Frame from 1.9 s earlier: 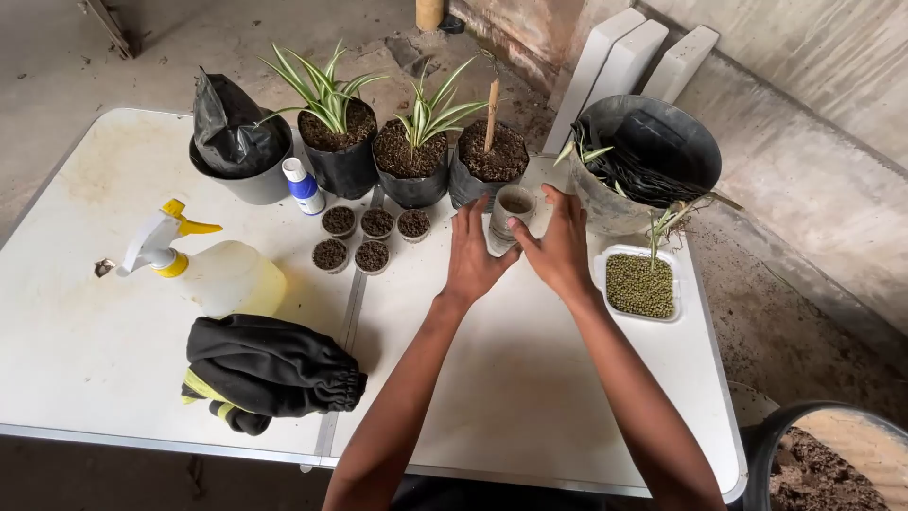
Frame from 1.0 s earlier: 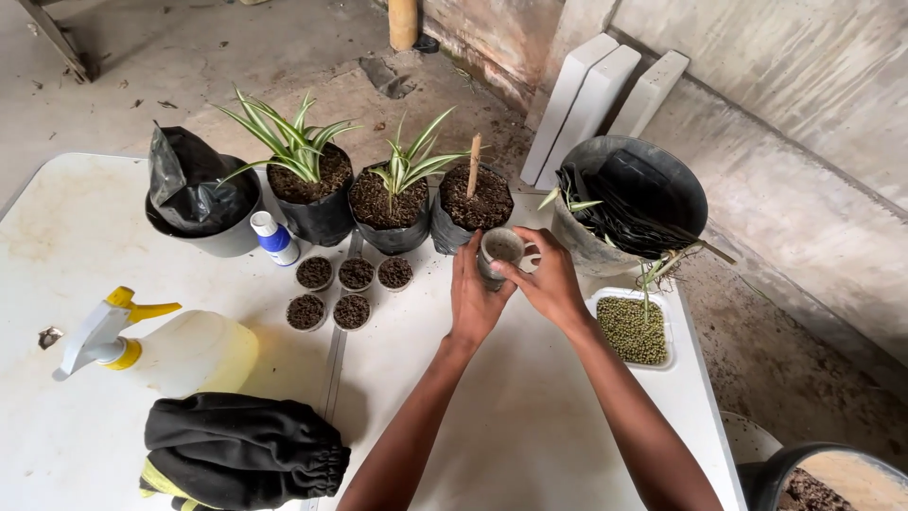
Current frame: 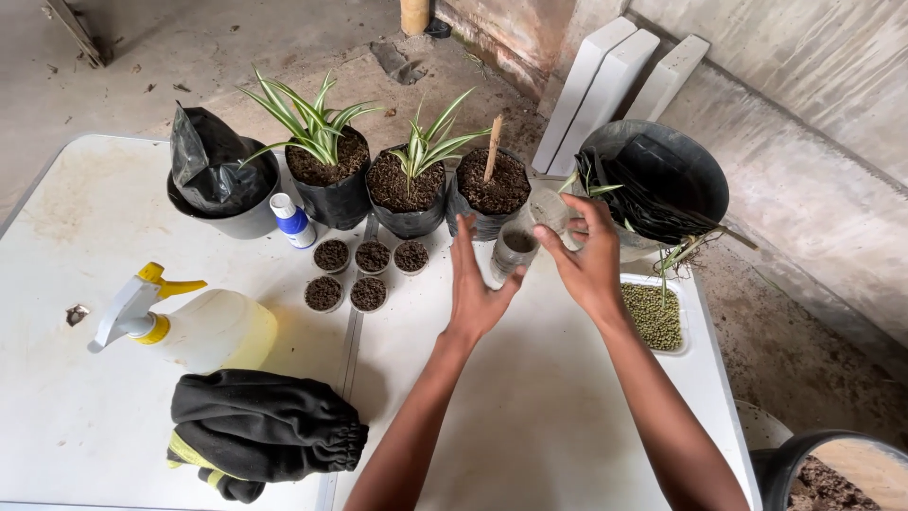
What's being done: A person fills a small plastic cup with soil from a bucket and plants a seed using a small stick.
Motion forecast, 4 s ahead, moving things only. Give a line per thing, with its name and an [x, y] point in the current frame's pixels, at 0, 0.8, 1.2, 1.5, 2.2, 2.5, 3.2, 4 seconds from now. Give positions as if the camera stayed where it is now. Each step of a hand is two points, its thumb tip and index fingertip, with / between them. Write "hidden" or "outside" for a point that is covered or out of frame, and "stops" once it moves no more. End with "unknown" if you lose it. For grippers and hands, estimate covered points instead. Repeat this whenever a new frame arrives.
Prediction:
small clear plastic cup: [550, 210] [572, 345] [632, 372] [700, 416] outside outside outside [868, 508]
left hand: [524, 268]/[460, 214] [576, 363]/[566, 321] [628, 386]/[628, 344] [692, 442]/[696, 391] outside/[879, 498] outside/[884, 493] outside/[878, 504] outside/[867, 483]
right hand: [537, 228]/[565, 199] [585, 387]/[625, 338] [761, 476]/[776, 456] outside outside outside outside outside/[864, 502]

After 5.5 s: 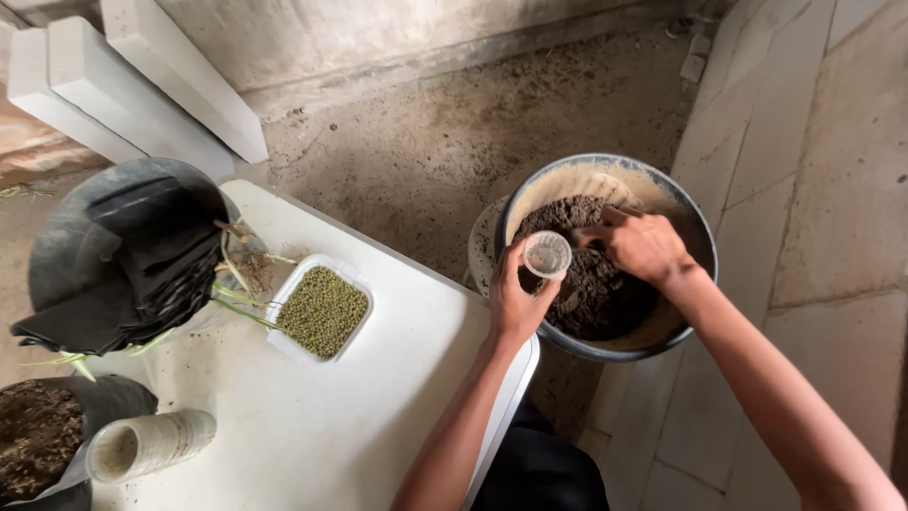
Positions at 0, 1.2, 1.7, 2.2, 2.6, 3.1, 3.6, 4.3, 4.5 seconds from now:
pink plastic spoon: [592, 236] [568, 261] [571, 233] [550, 234] [561, 237] [575, 241] [565, 256] [562, 232] [562, 235]
left hand: [557, 274]/[531, 238] [546, 272]/[515, 240] stops
right hand: [599, 235]/[585, 247] [572, 269]/[583, 274] [570, 251]/[569, 254] [552, 235]/[552, 238] [544, 263]/[548, 270] [590, 244]/[585, 247] [582, 273]/[574, 268] [577, 238]/[570, 235] [578, 244]/[577, 250]

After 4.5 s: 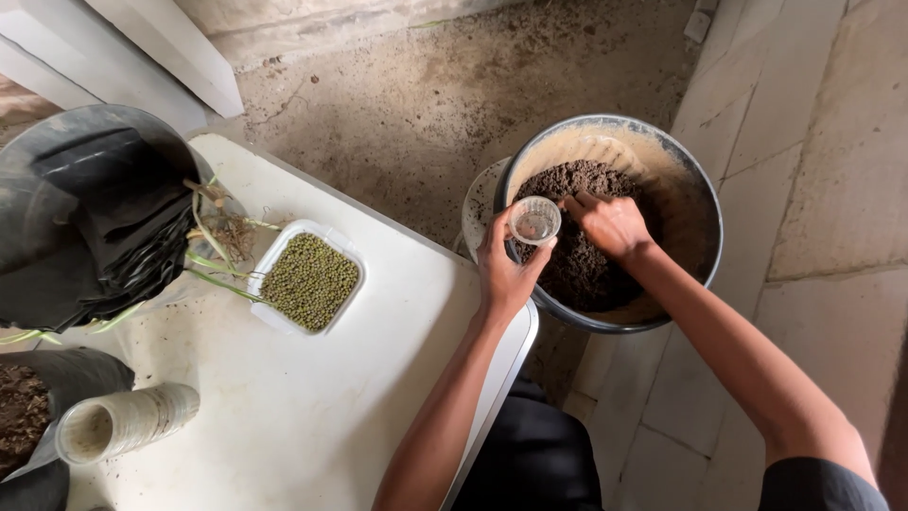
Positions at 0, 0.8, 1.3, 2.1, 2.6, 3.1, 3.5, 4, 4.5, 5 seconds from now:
small clear plastic cup: [535, 220] [534, 222] [533, 222] [554, 230] stops
pink plastic spoon: [565, 204] [602, 197] [605, 210] [593, 220] [635, 214] [627, 224] [642, 219] [639, 223] [642, 219] [634, 238]
left hand: [550, 241]/[515, 206] [553, 245]/[516, 208] [553, 244]/[516, 208] [564, 251]/[538, 209] stops
right hand: [580, 214]/[580, 220] [607, 200]/[609, 201] [606, 209]/[611, 214] [608, 218]/[606, 232] [647, 213]/[640, 216] [637, 229]/[636, 233] [653, 217]/[651, 219] [644, 225]/[646, 222] [652, 219]/[652, 224] [649, 241]/[648, 246]

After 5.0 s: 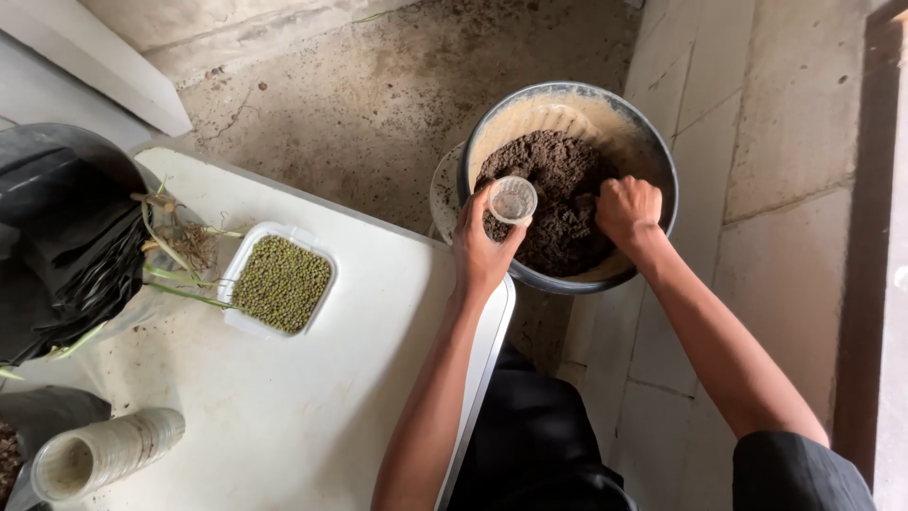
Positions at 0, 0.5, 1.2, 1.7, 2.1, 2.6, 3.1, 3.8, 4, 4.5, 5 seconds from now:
pink plastic spoon: [596, 200] [558, 199] [545, 156] [578, 148] [556, 163] [528, 182] [533, 188] [540, 196] [536, 210] stops
right hand: [611, 201]/[610, 206] [560, 198]/[562, 201] [547, 161]/[551, 169] [585, 154]/[587, 151] [533, 215]/[540, 220] [520, 199]/[532, 207] [532, 191]/[549, 207] [530, 196]/[532, 201] [534, 209]/[536, 218] [532, 208]/[545, 220] [534, 219]/[541, 221]

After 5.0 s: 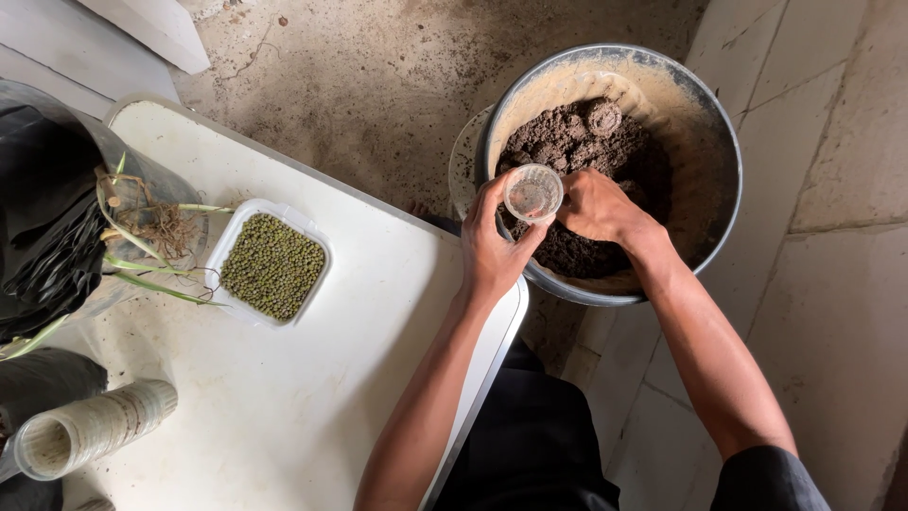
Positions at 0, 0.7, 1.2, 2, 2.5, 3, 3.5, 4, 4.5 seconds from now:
pink plastic spoon: [565, 200] [600, 181] [633, 163] [562, 199] [561, 206] [597, 204] [572, 218] [566, 234] [592, 215]
left hand: [547, 218]/[514, 170] [541, 218]/[514, 172] [545, 219]/[514, 170] [556, 222]/[526, 179] [559, 224]/[528, 181] [558, 225]/[530, 181] [548, 221]/[516, 180] stops
right hand: [559, 210]/[567, 213] [559, 216]/[573, 227] [637, 152]/[623, 166] [576, 218]/[567, 206] [573, 221]/[566, 219] [596, 201]/[586, 200] [584, 228]/[570, 225] [559, 231]/[550, 228] [564, 213]/[560, 219]

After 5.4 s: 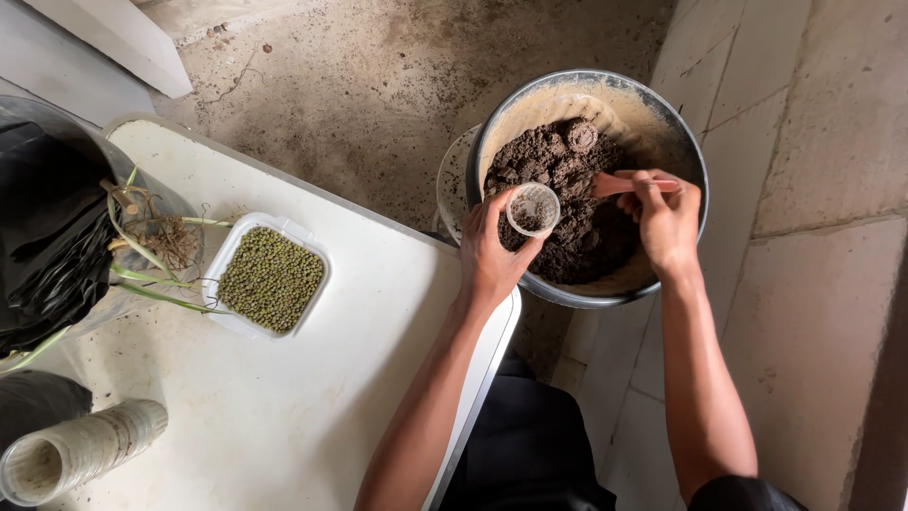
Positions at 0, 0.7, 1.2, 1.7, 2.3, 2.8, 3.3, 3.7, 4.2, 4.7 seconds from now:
small clear plastic cup: [533, 209] [533, 219] [525, 229] [524, 232] [524, 233] [531, 235] [528, 233] [531, 233] stops
pink plastic spoon: [629, 185] [563, 211] [558, 237] [555, 239] [542, 251] [556, 245] [546, 242] [547, 241] [554, 251] [564, 237]
left hand: [546, 231]/[517, 190] [556, 236]/[527, 194] [548, 242]/[509, 212] [559, 236]/[530, 209] [555, 248]/[525, 210] [555, 245]/[533, 213] [551, 246]/[532, 212] stops
right hand: [639, 175]/[615, 182] [576, 231]/[565, 223] [564, 232]/[547, 234] [538, 246]/[541, 239] [530, 260]/[527, 257] [548, 253]/[546, 250] [532, 250]/[535, 247] [531, 241]/[534, 239] [540, 252]/[539, 255] [553, 246]/[543, 240]

